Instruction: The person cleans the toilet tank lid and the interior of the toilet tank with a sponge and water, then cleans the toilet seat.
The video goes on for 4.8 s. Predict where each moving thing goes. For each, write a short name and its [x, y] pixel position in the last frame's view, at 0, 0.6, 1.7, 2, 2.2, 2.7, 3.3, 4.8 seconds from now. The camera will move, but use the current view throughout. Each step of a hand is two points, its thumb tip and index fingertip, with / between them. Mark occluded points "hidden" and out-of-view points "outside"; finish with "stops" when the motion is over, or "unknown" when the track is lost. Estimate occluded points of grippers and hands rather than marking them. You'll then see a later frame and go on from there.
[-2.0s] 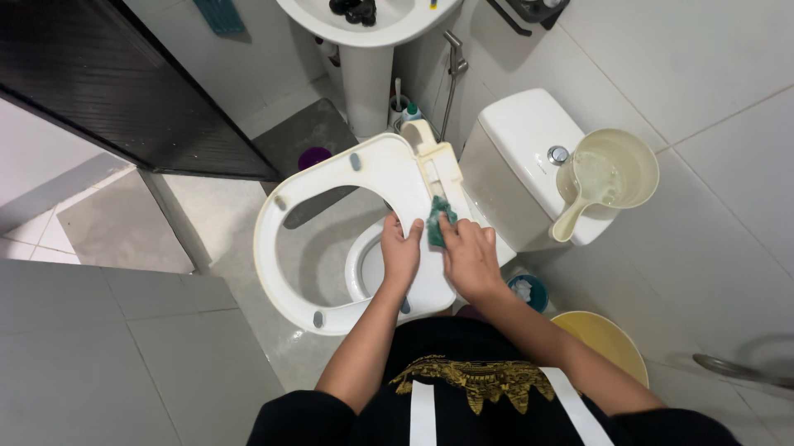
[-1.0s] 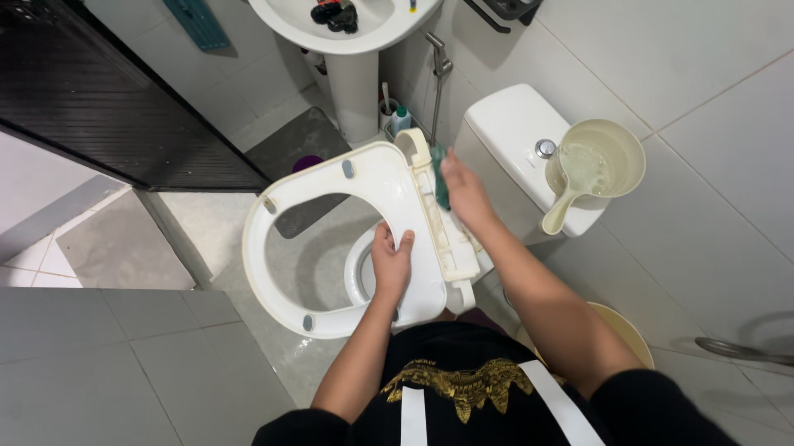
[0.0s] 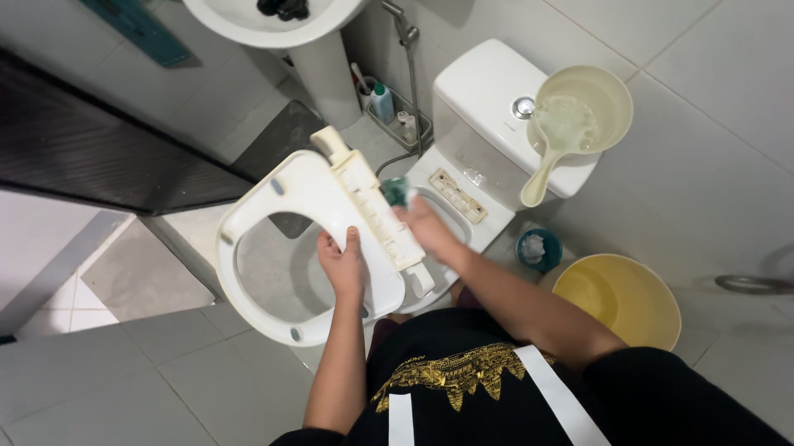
white toilet seat with hinged lid: [323, 239] [319, 249] [342, 224] [338, 227] [345, 226] [358, 218] [357, 229] [330, 237]
green scouring sponge: [396, 192] [400, 228] [365, 226] [379, 246] [374, 198] [358, 242] [334, 289] [368, 232]
left hand: [351, 230]/[340, 226] [334, 235]/[322, 236] [333, 222]/[334, 226] [328, 219]/[332, 222] [341, 218]/[345, 219] [334, 224]/[347, 221] [340, 217]/[353, 209] [326, 224]/[337, 220]
right hand: [393, 205]/[391, 199] [407, 249]/[398, 242] [380, 241]/[368, 214] [393, 253]/[388, 236] [377, 196]/[376, 193] [359, 235]/[355, 228] [336, 281]/[326, 268] [370, 226]/[362, 208]

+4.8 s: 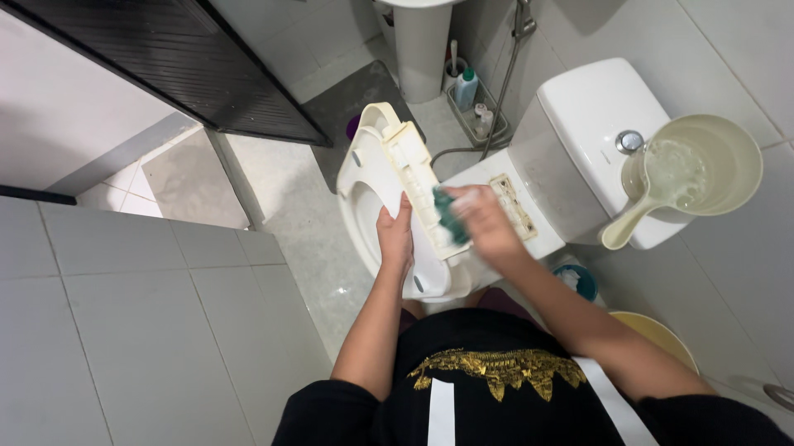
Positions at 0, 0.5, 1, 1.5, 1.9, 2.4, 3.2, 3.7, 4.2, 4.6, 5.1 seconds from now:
white toilet seat with hinged lid: [399, 208] [395, 217] [393, 216] [403, 211] [382, 203] [377, 210] [409, 226] [410, 220] [409, 214] [407, 208] [416, 209]
green scouring sponge: [449, 216] [437, 176] [455, 256] [451, 216] [448, 233] [482, 239] [499, 234] [434, 176] [393, 241] [407, 266] [463, 251]
left hand: [402, 195]/[410, 194] [446, 212]/[439, 208] [433, 206]/[433, 205] [390, 197]/[402, 198] [378, 202]/[389, 192] [385, 200]/[396, 192] [378, 239]/[391, 210] [384, 252]/[364, 226] [376, 242]/[360, 227] [382, 239]/[375, 235] [387, 257]/[390, 256]
right hand: [455, 211]/[449, 191] [442, 160]/[445, 163] [462, 240]/[463, 241] [456, 218]/[444, 203] [452, 231]/[442, 220] [485, 236]/[469, 238] [494, 231]/[490, 231] [432, 178]/[438, 171] [389, 256]/[378, 231] [412, 304]/[408, 257] [456, 258]/[454, 244]

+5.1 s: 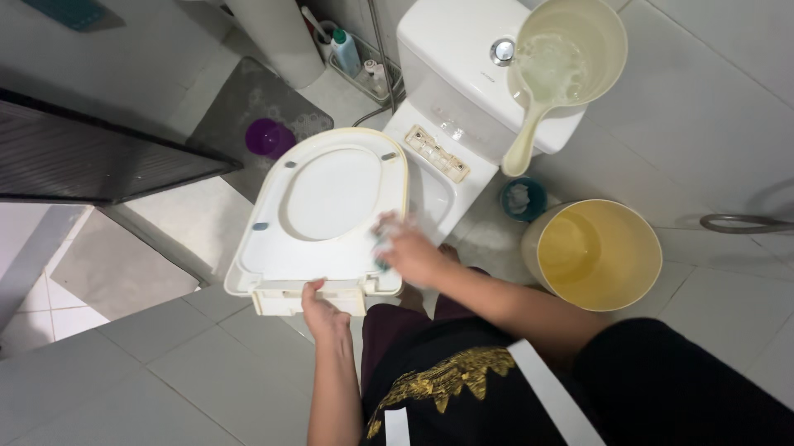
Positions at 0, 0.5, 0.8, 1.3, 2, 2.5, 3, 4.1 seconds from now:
white toilet seat with hinged lid: [325, 221] [317, 231] [315, 218] [296, 230] [342, 232] [374, 216] [383, 202] [382, 207]
green scouring sponge: [382, 245] [403, 217] [324, 305] [340, 307] [421, 216] [444, 192] [457, 179] [427, 189]
left hand: [316, 282]/[321, 278] [319, 310]/[315, 300] [323, 307]/[319, 296] [312, 317]/[302, 301] [363, 293]/[361, 281] [409, 274]/[411, 270] [404, 270]/[380, 291] [408, 256]/[403, 238]
right hand: [377, 256]/[373, 241] [413, 228]/[387, 213] [340, 316]/[308, 295] [358, 307]/[339, 312] [404, 232]/[422, 211] [439, 213]/[441, 191] [454, 197]/[457, 176] [432, 189]/[424, 179]

